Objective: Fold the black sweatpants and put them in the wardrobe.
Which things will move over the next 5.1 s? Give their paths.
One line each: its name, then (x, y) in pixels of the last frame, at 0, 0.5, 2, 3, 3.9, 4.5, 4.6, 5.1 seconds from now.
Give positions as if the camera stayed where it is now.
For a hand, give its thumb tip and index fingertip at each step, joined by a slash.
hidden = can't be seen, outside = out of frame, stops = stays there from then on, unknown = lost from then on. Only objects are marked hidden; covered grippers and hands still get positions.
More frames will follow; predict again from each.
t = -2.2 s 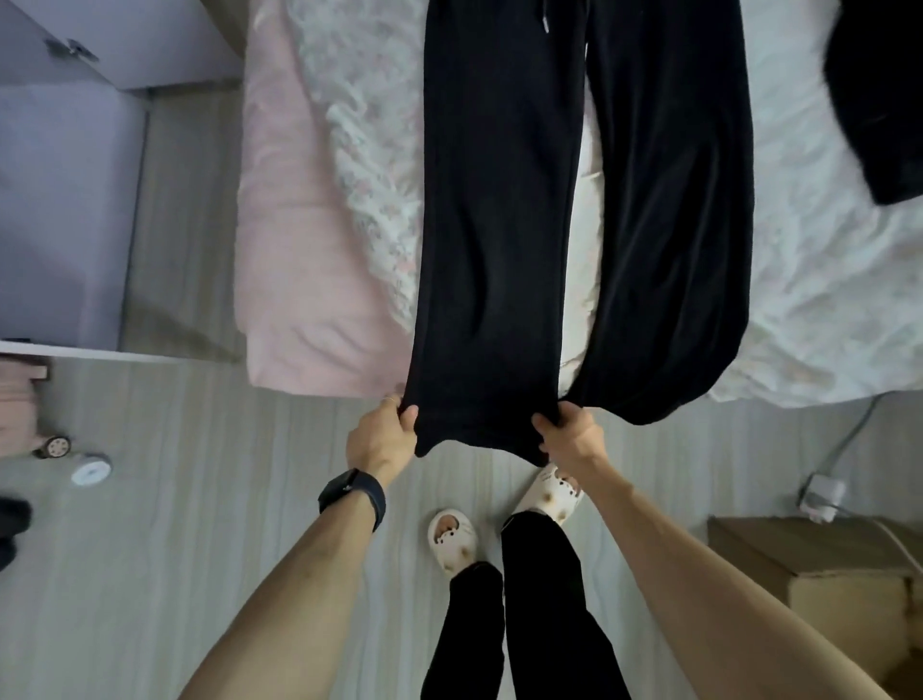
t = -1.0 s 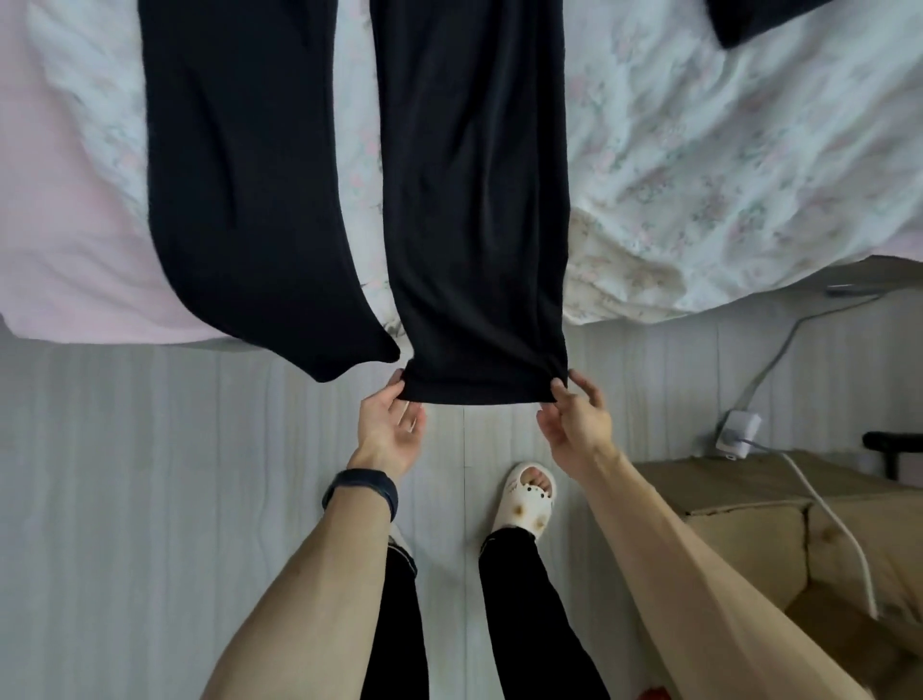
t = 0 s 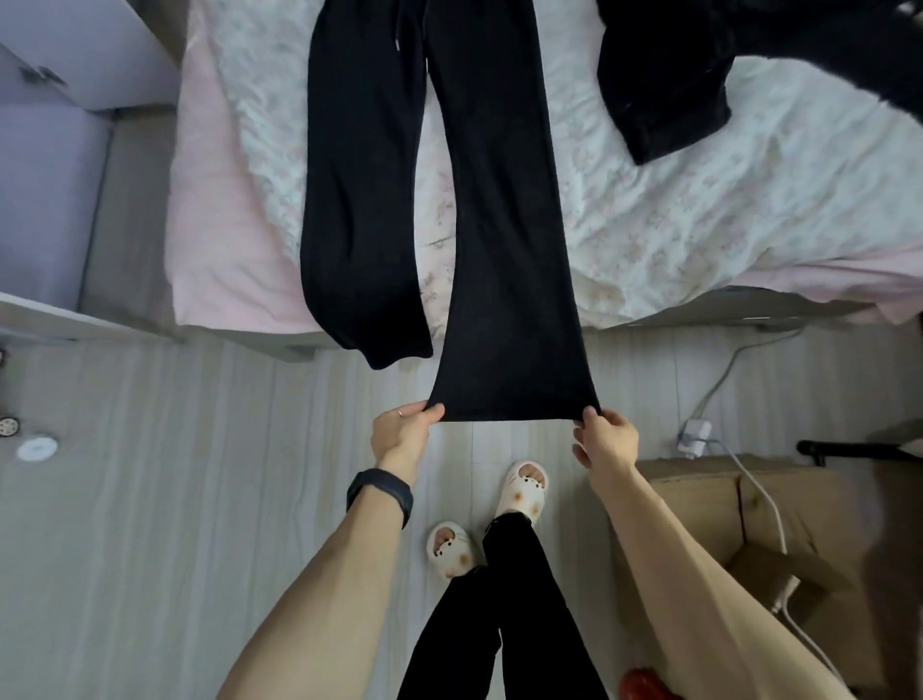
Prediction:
black sweatpants: (483, 159) (489, 156) (473, 87) (475, 71) (375, 114) (344, 94) (359, 95) (373, 21)
left hand: (444, 402)/(428, 400) (449, 402)/(441, 411) (551, 234)/(527, 234) (544, 252)/(533, 258) (313, 309)/(320, 311) (315, 227)/(310, 228) (319, 190)/(311, 192) (346, 26)/(339, 31)
right hand: (593, 407)/(588, 408) (622, 415)/(612, 415) (535, 129)/(557, 142) (534, 61)/(531, 58) (331, 57)/(336, 10) (335, 103)/(353, 83) (345, 87)/(369, 74) outside

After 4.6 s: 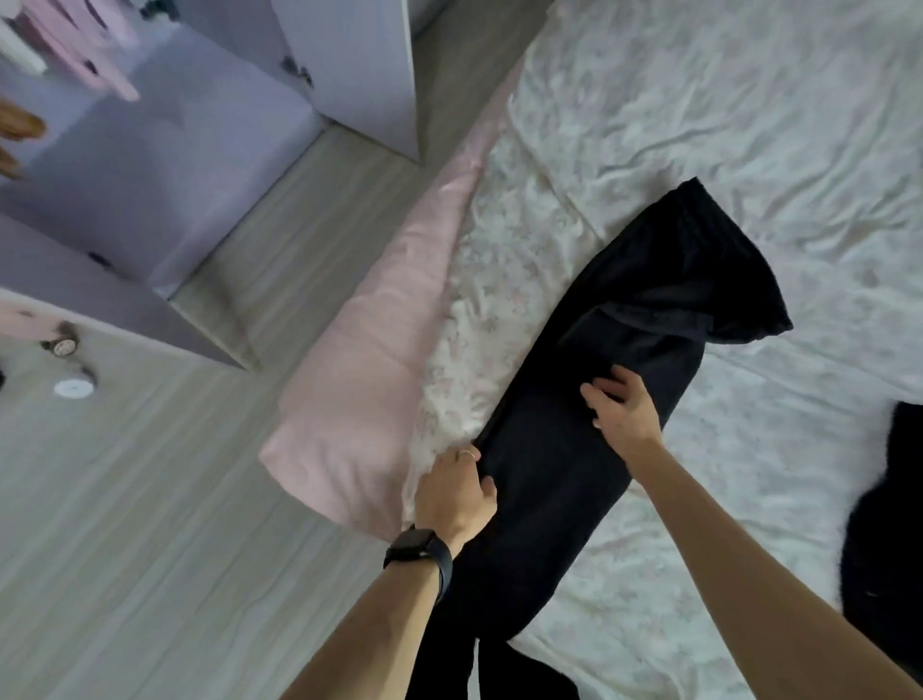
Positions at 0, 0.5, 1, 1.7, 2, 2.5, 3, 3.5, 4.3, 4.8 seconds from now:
black sweatpants: (591, 397) (655, 327) (650, 319) (678, 295) (670, 335) (646, 369) (648, 379) (653, 374) (653, 336) (643, 352)
left hand: (486, 469)/(475, 446) (624, 314)/(611, 302) (645, 247)/(630, 250) (717, 173)/(699, 174) (731, 241)/(718, 206) (684, 327)/(675, 331) (714, 343)/(699, 331) (691, 335)/(714, 301) (696, 262)/(720, 241) (662, 309)/(675, 281)
right hand: (584, 381)/(612, 364) (801, 256)/(805, 263) (739, 277)/(741, 287) (753, 265)/(754, 266) (740, 362)/(732, 363) (700, 392)/(689, 389) (754, 368)/(732, 370) (738, 335)/(712, 354) (756, 261)/(744, 282) (688, 309)/(722, 286)

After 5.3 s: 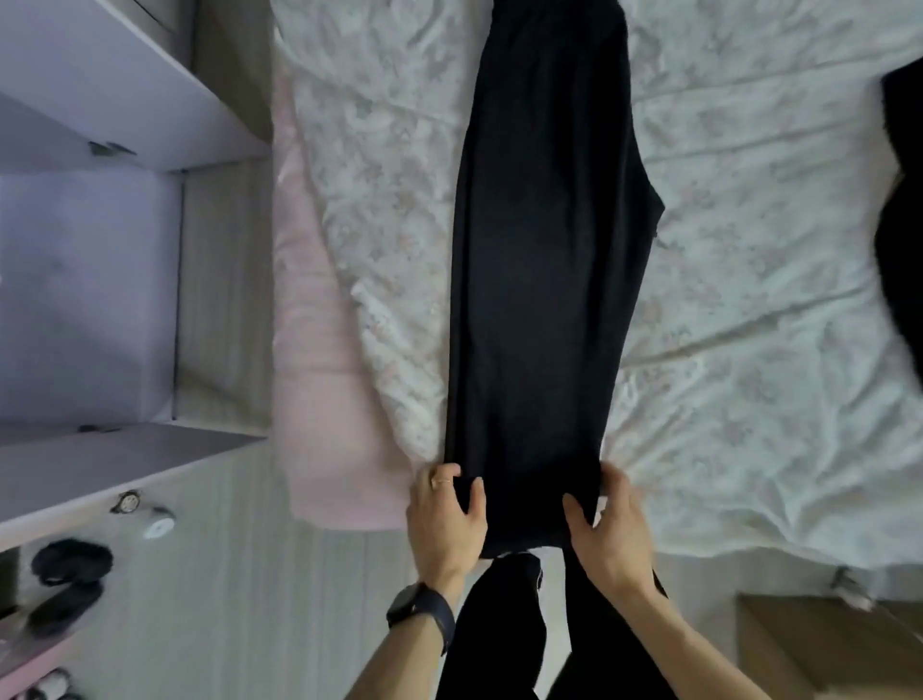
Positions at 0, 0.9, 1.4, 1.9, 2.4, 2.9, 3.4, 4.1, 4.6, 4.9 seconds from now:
black sweatpants: (537, 267) (528, 388) (516, 483) (519, 435) (524, 442) (514, 480) (510, 571) outside outside outside
left hand: (479, 482)/(462, 474) (462, 627)/(442, 655) (458, 685)/(456, 678) (478, 570)/(452, 527) (483, 555)/(462, 519) (481, 589)/(477, 571) outside outside outside outside
right hand: (568, 496)/(586, 467) (544, 613)/(550, 593) outside/(602, 696) (558, 586)/(578, 551) (550, 566)/(564, 541) (562, 644)/(573, 634) outside outside outside outside

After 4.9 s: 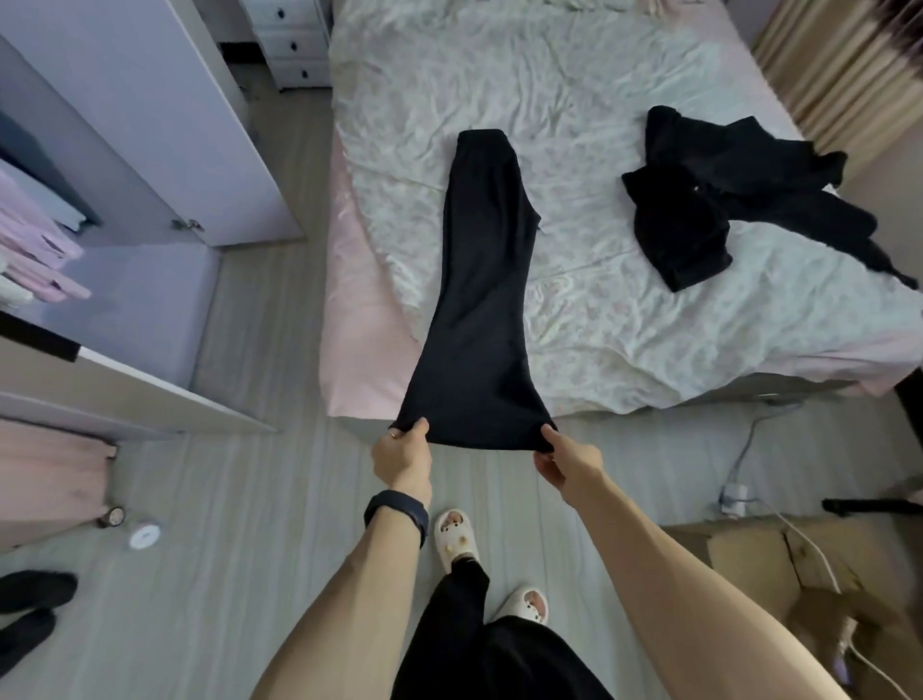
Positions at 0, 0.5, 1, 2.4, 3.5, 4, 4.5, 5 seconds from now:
black sweatpants: (483, 296) (494, 319) (513, 353) (490, 207) (489, 225) (495, 223) (497, 231) (492, 230)
left hand: (423, 422)/(421, 432) (432, 456)/(426, 440) (437, 508)/(451, 496) (447, 163)/(443, 172) (453, 154)/(453, 163) (501, 220)/(498, 195) (508, 218)/(504, 199) (480, 205)/(478, 188)
right hand: (541, 429)/(545, 447) (566, 477)/(563, 488) (598, 504)/(604, 504) (556, 160)/(558, 176) (522, 154)/(527, 163) (516, 212)/(529, 215) (538, 224)/(540, 233) (494, 206)/(496, 191)

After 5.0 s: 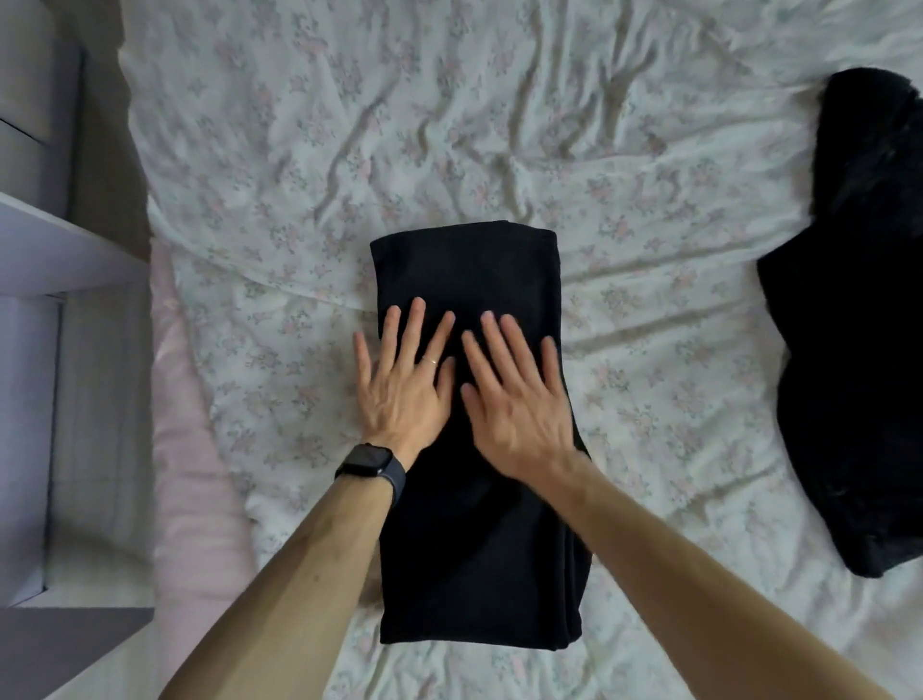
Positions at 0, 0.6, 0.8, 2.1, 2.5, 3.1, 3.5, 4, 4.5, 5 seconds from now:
black sweatpants: (473, 440) (476, 428) (474, 419) (477, 427) (475, 437) outside outside outside (489, 682) (502, 681)
left hand: (446, 362)/(441, 314) (423, 445)/(407, 396) (414, 496)/(382, 481) (430, 554)/(422, 501) (412, 590)/(403, 596) outside outside outside (394, 594)/(371, 566) (446, 601)/(415, 546)
right hand: (477, 382)/(481, 331) (537, 523)/(563, 470) (551, 575)/(569, 551) (537, 590)/(554, 534) (533, 594)/(545, 605) outside outside outside (558, 565)/(565, 570) (555, 565)/(584, 528)

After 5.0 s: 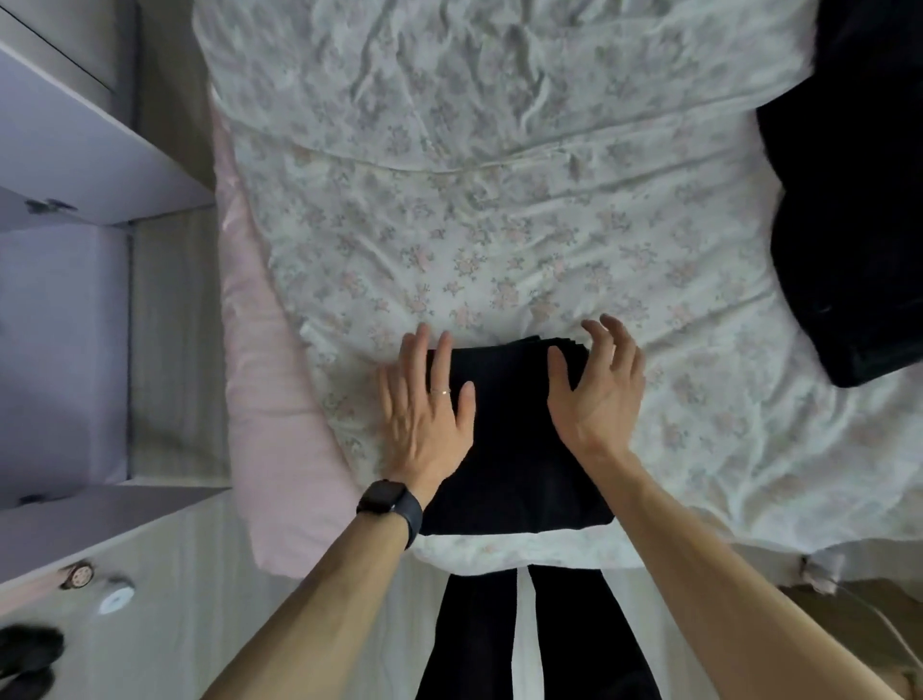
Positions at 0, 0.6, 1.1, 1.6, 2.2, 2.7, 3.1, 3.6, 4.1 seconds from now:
black sweatpants: (512, 440) (498, 421) (504, 430) (515, 429) (532, 401) (541, 405) (520, 334) hidden hidden
left hand: (465, 380)/(440, 335) (489, 398)/(480, 351) (504, 374)/(484, 347) (512, 361)/(502, 348) (471, 370)/(453, 356) (466, 402)/(460, 347) (308, 354)/(238, 175) unknown
right hand: (557, 350)/(584, 325) (508, 393)/(515, 351) (538, 462)/(613, 450) (583, 475)/(594, 479) (612, 379)/(634, 363) (622, 444)/(646, 372) (717, 395)/(817, 186) unknown

